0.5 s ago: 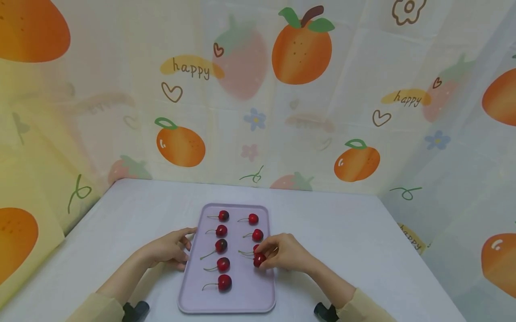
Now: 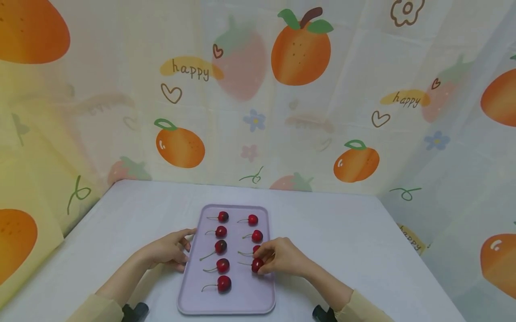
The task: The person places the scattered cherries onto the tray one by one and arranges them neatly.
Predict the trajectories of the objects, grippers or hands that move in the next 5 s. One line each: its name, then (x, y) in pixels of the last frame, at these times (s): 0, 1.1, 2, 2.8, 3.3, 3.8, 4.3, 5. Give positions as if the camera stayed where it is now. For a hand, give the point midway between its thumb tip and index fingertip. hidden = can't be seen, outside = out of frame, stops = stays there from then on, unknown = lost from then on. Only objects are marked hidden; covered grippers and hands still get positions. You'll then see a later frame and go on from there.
right hand: (252, 266) (253, 267) (256, 262) (272, 249) (282, 249) (286, 254) (285, 261) (284, 262)

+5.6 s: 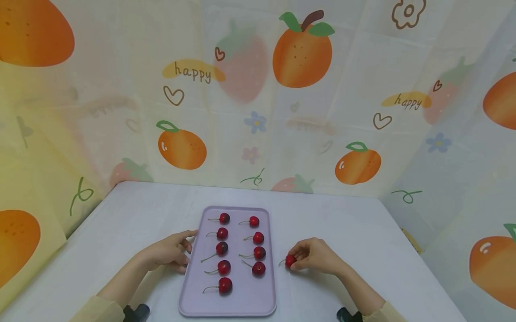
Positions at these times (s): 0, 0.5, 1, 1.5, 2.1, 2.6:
red cherry: (291, 261) (287, 258) (277, 264) (265, 280) (264, 289) (263, 289)
right hand: (285, 261) (281, 258) (272, 265) (260, 280) (259, 289) (259, 288)

